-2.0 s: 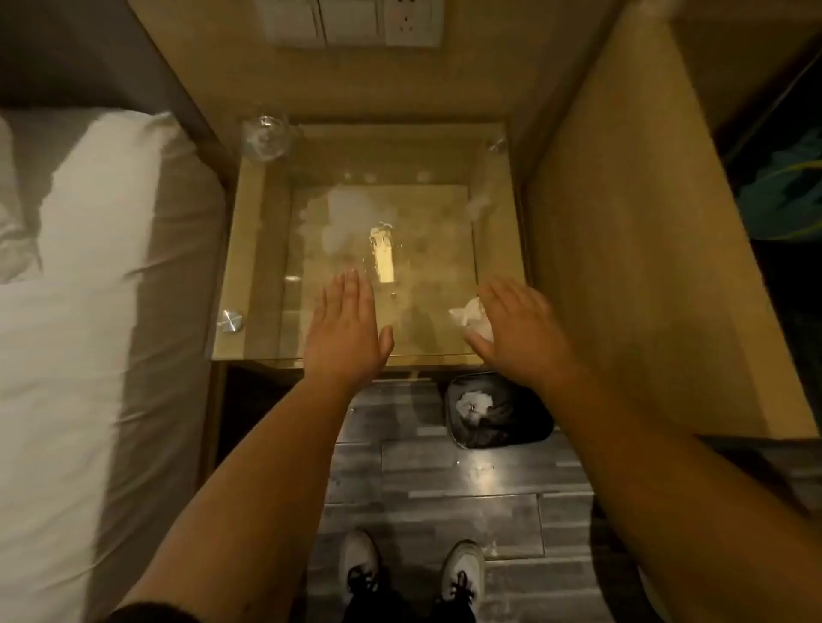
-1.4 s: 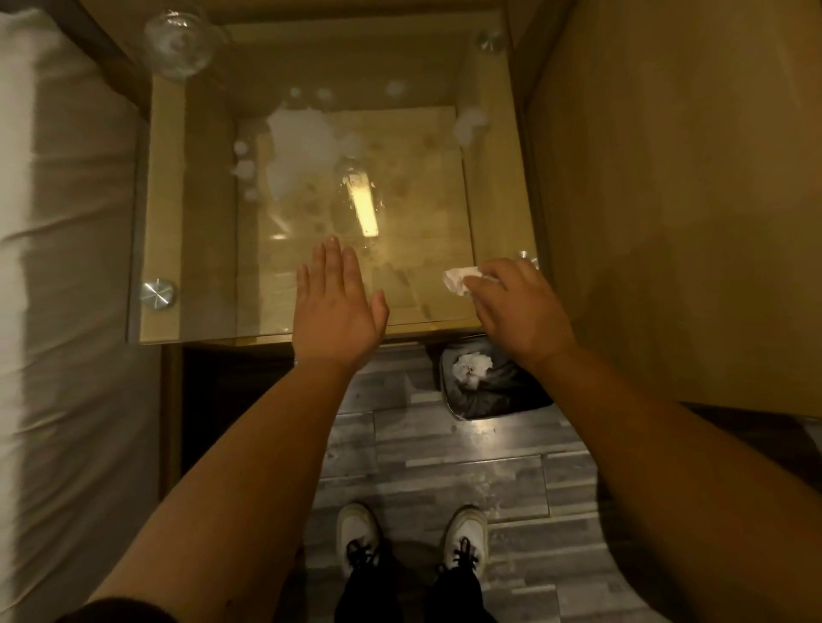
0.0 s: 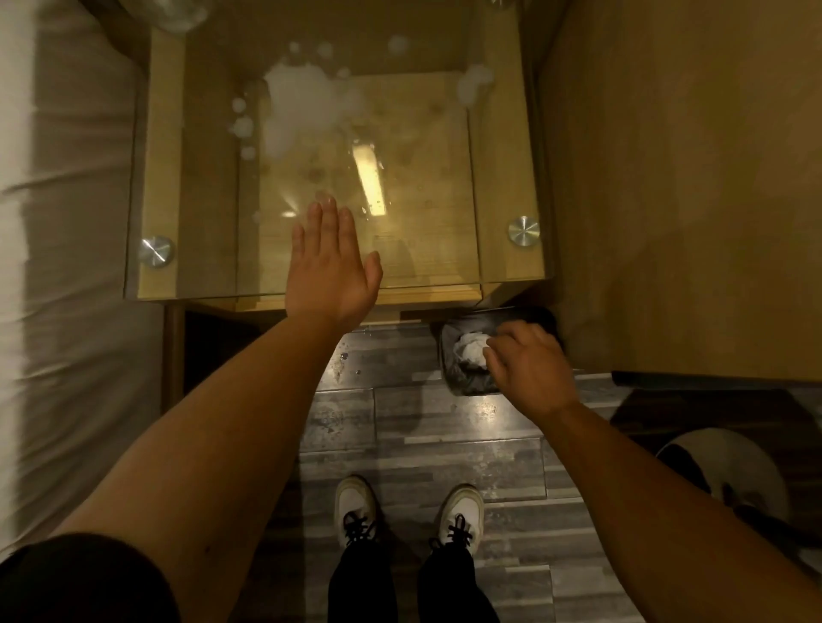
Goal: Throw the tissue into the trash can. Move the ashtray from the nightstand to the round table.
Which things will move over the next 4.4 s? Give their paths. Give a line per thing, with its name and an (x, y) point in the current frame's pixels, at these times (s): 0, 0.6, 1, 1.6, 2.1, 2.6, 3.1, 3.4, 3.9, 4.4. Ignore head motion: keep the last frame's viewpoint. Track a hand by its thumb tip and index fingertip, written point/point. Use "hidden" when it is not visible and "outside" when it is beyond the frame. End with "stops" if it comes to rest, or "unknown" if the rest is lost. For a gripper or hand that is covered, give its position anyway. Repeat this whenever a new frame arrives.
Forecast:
clear glass ashtray: (169, 8) (169, 8) (169, 8) (169, 8) outside (197, 3) (310, 42) (403, 145) (764, 544) outside
left hand: (373, 249)/(339, 207) (288, 255)/(213, 185) (196, 182)/(121, 115) (157, 59)/(101, 3) (177, 28)/outside (196, 22)/outside (297, 69)/outside (385, 191)/(379, 72) outside/(771, 474) outside
right hand: (490, 350)/(494, 350) (368, 239)/(384, 162) (248, 162)/(268, 76) (203, 54)/outside (189, 26)/outside (201, 38)/outside (292, 81)/(360, 9) (369, 191)/(468, 117) (700, 595)/outside outside

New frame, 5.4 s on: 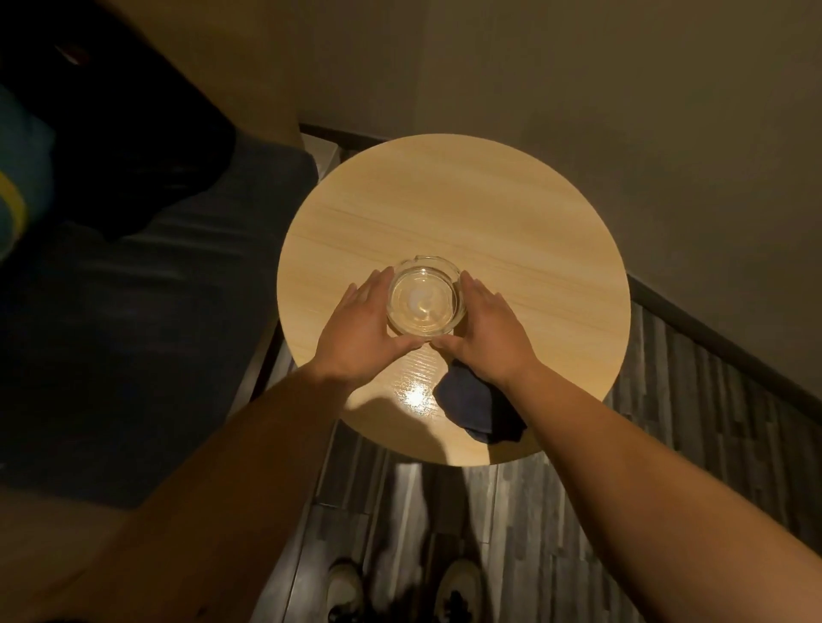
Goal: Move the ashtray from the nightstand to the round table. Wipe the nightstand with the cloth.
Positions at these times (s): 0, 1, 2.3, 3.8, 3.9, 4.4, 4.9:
dark blue cloth: (478, 403) (478, 403) hidden outside outside outside outside
left hand: (427, 335)/(398, 264) (410, 355)/(393, 295) (337, 538)/(325, 521) outside outside outside outside
right hand: (428, 335)/(462, 267) (494, 360)/(509, 313) (416, 469)/(419, 414) outside outside outside outside

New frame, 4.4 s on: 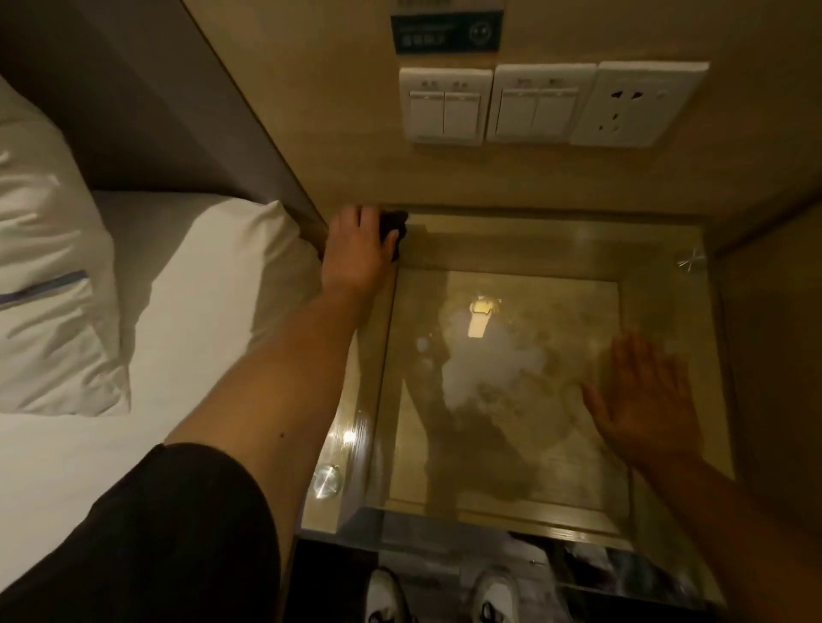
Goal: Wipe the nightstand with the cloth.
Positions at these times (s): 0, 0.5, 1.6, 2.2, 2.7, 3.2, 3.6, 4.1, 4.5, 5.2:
dark blue cloth: (390, 229) (397, 229) (388, 289) (454, 285) (443, 520) (434, 446) (511, 228) (499, 452) (491, 547) (539, 243)
left hand: (390, 233)/(373, 222) (392, 229)/(391, 218) (382, 288)/(378, 273) (447, 293)/(452, 269) (446, 542)/(451, 507) (421, 415)/(431, 403) (503, 233)/(501, 211) (491, 466)/(494, 437) (487, 568)/(495, 532) (528, 241)/(518, 215)
right hand: (584, 381)/(622, 337) (591, 382)/(624, 340) (596, 382)/(624, 340) (599, 383)/(624, 340) (599, 385)/(623, 341) (598, 384)/(623, 340) (599, 383)/(624, 341) (599, 387)/(621, 343) (600, 384)/(623, 342) (629, 428)/(664, 384)

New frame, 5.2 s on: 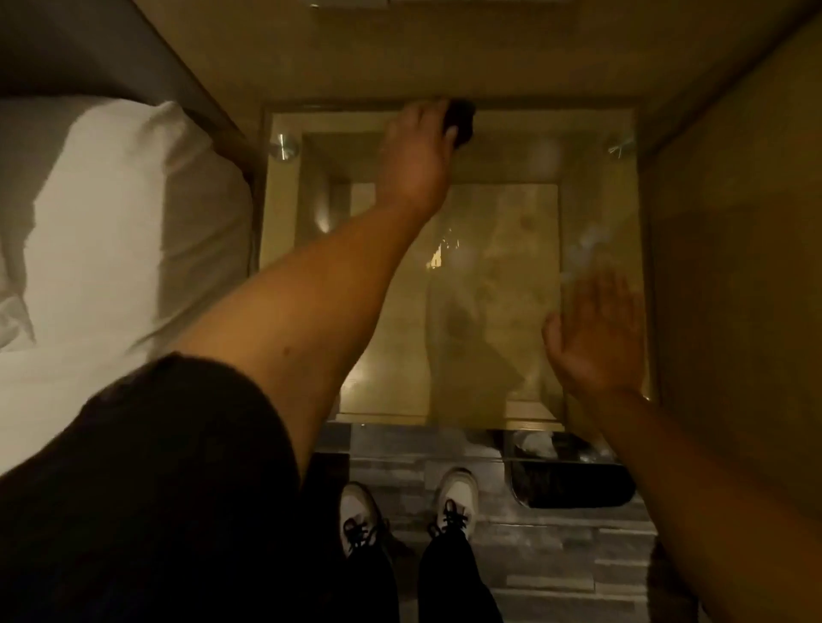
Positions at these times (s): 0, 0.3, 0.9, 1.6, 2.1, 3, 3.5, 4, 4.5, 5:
dark blue cloth: (456, 122) (487, 134) (478, 416) (510, 253) (573, 172) (524, 395) (630, 123) (611, 298) (541, 441) (526, 528)
left hand: (447, 124)/(438, 97) (481, 141)/(481, 111) (474, 437)/(482, 404) (502, 264)/(496, 229) (569, 184)/(574, 156) (515, 405)/(527, 371) (628, 127)/(632, 98) (607, 322)/(616, 297) (561, 484)/(581, 471) (507, 557)/(527, 523)
right hand: (555, 314)/(588, 270) (557, 312)/(589, 269) (556, 314)/(587, 270) (591, 343)/(623, 298) (594, 343)/(622, 299) (605, 346)/(626, 300) (600, 346)/(619, 306) (640, 345)/(655, 305) (672, 434)/(687, 394) (664, 555)/(701, 503)

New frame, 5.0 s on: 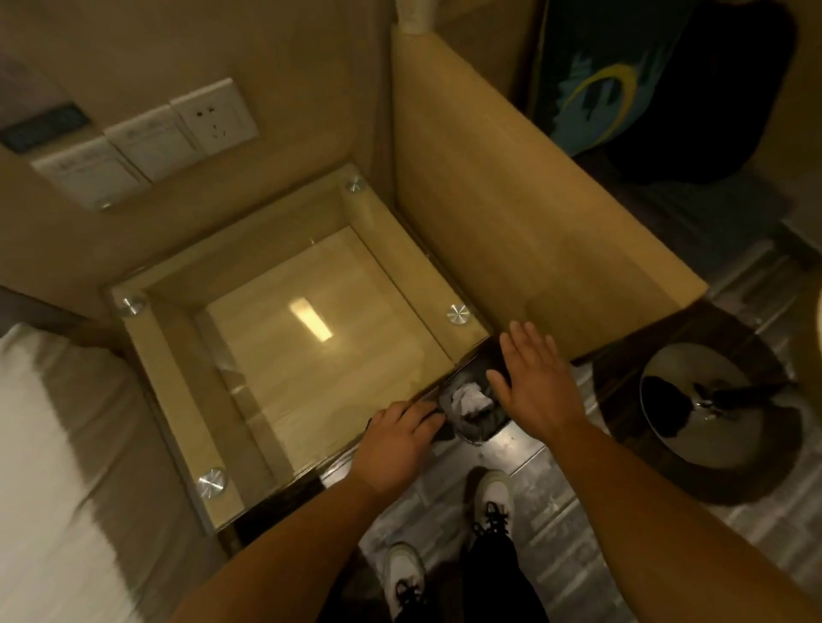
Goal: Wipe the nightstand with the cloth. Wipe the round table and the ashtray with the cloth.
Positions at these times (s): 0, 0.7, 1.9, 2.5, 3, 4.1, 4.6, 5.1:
dark blue cloth: (434, 423) (642, 449) outside outside outside outside outside outside
left hand: (430, 445)/(437, 422) (602, 473)/(638, 441) outside outside outside outside outside outside
right hand: (491, 368)/(505, 333) (727, 484)/(743, 438) outside outside outside outside outside outside

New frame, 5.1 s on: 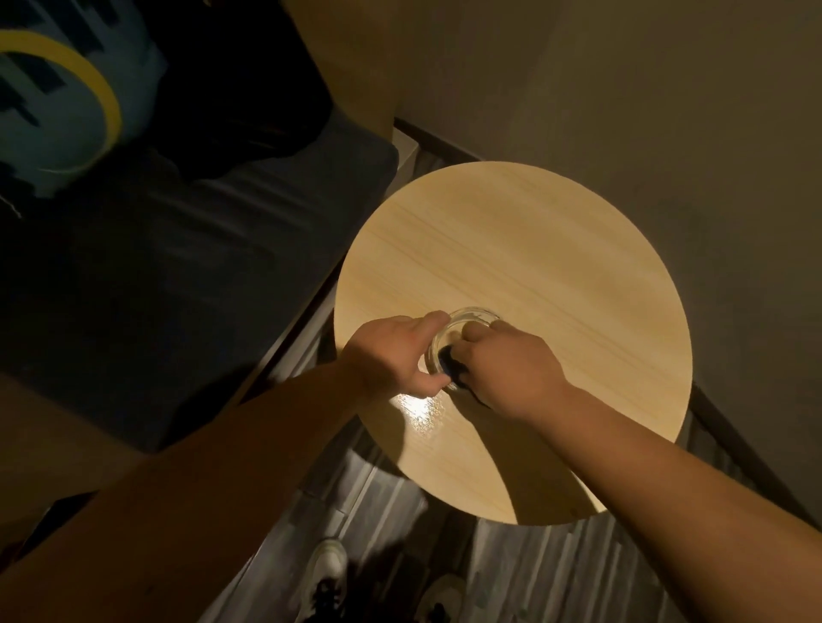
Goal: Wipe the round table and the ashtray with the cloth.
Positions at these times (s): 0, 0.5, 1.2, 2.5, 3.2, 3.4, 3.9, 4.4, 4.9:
clear glass ashtray: (465, 344) (469, 347) (473, 354) (485, 337) (478, 352) (482, 344) (488, 351) (487, 346) (482, 352)
dark blue cloth: (452, 361) (464, 332) (467, 337) (524, 357) (511, 351) (515, 349) (517, 347) (516, 334) (519, 351)
left hand: (448, 371)/(447, 317) (453, 363)/(448, 321) (452, 374)/(448, 329) (432, 353)/(430, 361) (456, 360)/(437, 345) (446, 335)/(440, 320) (458, 330)/(447, 330) (440, 338)/(436, 331) (450, 360)/(438, 358)
right hand: (455, 372)/(448, 346) (473, 352)/(480, 331) (478, 362)/(483, 340) (532, 329)/(520, 342) (530, 334)/(525, 338) (528, 326)/(521, 334) (533, 331)/(532, 337) (524, 308)/(521, 314) (533, 338)/(530, 343)

